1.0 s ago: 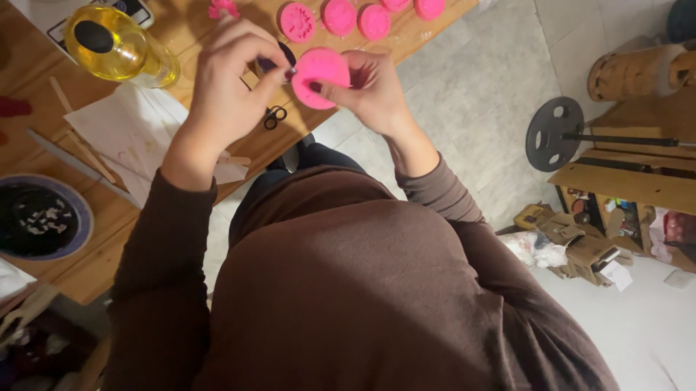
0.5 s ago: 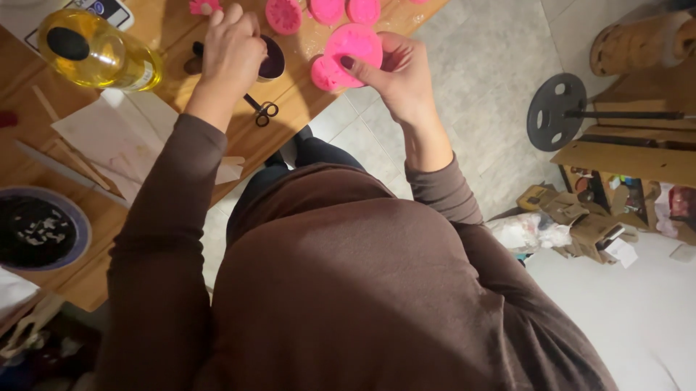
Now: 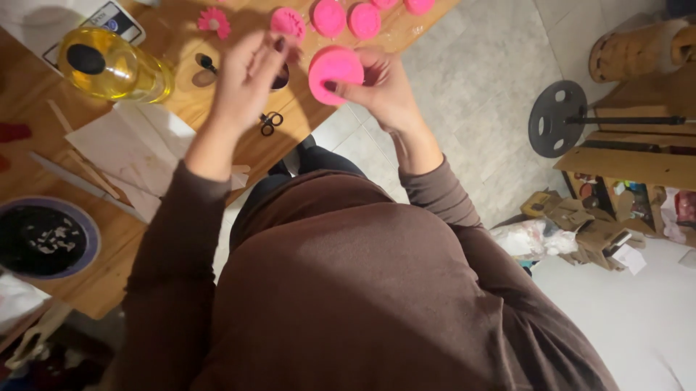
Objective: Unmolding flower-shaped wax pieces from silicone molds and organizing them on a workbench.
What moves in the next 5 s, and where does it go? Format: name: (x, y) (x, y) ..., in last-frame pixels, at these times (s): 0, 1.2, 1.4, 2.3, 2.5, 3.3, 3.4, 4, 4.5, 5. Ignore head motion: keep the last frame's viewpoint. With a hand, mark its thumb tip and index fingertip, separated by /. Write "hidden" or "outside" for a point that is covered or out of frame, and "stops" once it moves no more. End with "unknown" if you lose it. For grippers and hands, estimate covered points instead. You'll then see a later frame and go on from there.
large pink silicone flower mold: (336, 75) (320, 70) (320, 81) (324, 77) (322, 85) (317, 75) (316, 77) (304, 37) (319, 37) (319, 72)
left hand: (288, 55)/(293, 45) (292, 69)/(286, 71) (297, 69)/(292, 72) (291, 63)/(295, 56) (295, 61)/(296, 66) (289, 60)/(290, 64) (289, 65)/(292, 74) (257, 31)/(265, 30) (275, 43)/(267, 39) (288, 47)/(299, 42)
right hand: (333, 87)/(330, 67) (316, 81)/(313, 62) (317, 95)/(315, 71) (323, 86)/(320, 69) (323, 101)/(317, 76) (321, 88)/(318, 62) (321, 92)/(319, 61) (316, 55)/(316, 29) (333, 49)/(333, 29) (332, 85)/(323, 47)

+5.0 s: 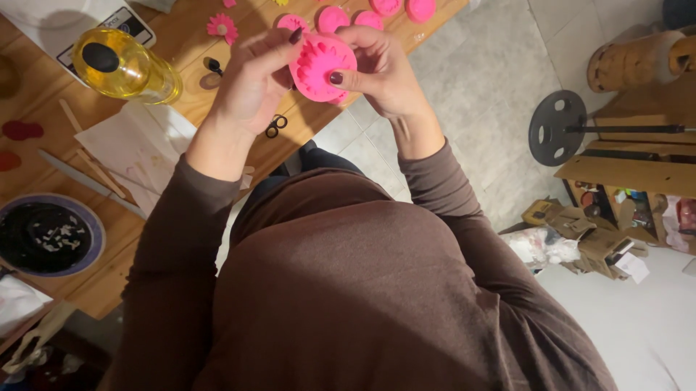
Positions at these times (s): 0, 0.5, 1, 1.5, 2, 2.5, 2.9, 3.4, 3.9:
large pink silicone flower mold: (323, 68) (329, 53) (330, 79) (325, 41) (321, 71) (325, 57) (315, 73) (310, 68) (304, 61)
left hand: (293, 43)/(304, 39) (300, 55)/(305, 51) (304, 54)/(308, 59) (293, 52)/(296, 45) (284, 43)/(302, 38) (290, 52)/(293, 43) (278, 45)/(292, 47) (272, 49)/(284, 41) (274, 57)/(280, 45)
right hand: (335, 81)/(327, 44) (331, 58)/(329, 35) (334, 89)/(334, 55) (336, 53)/(329, 32) (336, 81)/(322, 59) (334, 70)/(329, 48) (330, 88)/(320, 66) (339, 66)/(328, 58) (334, 48)/(321, 45)

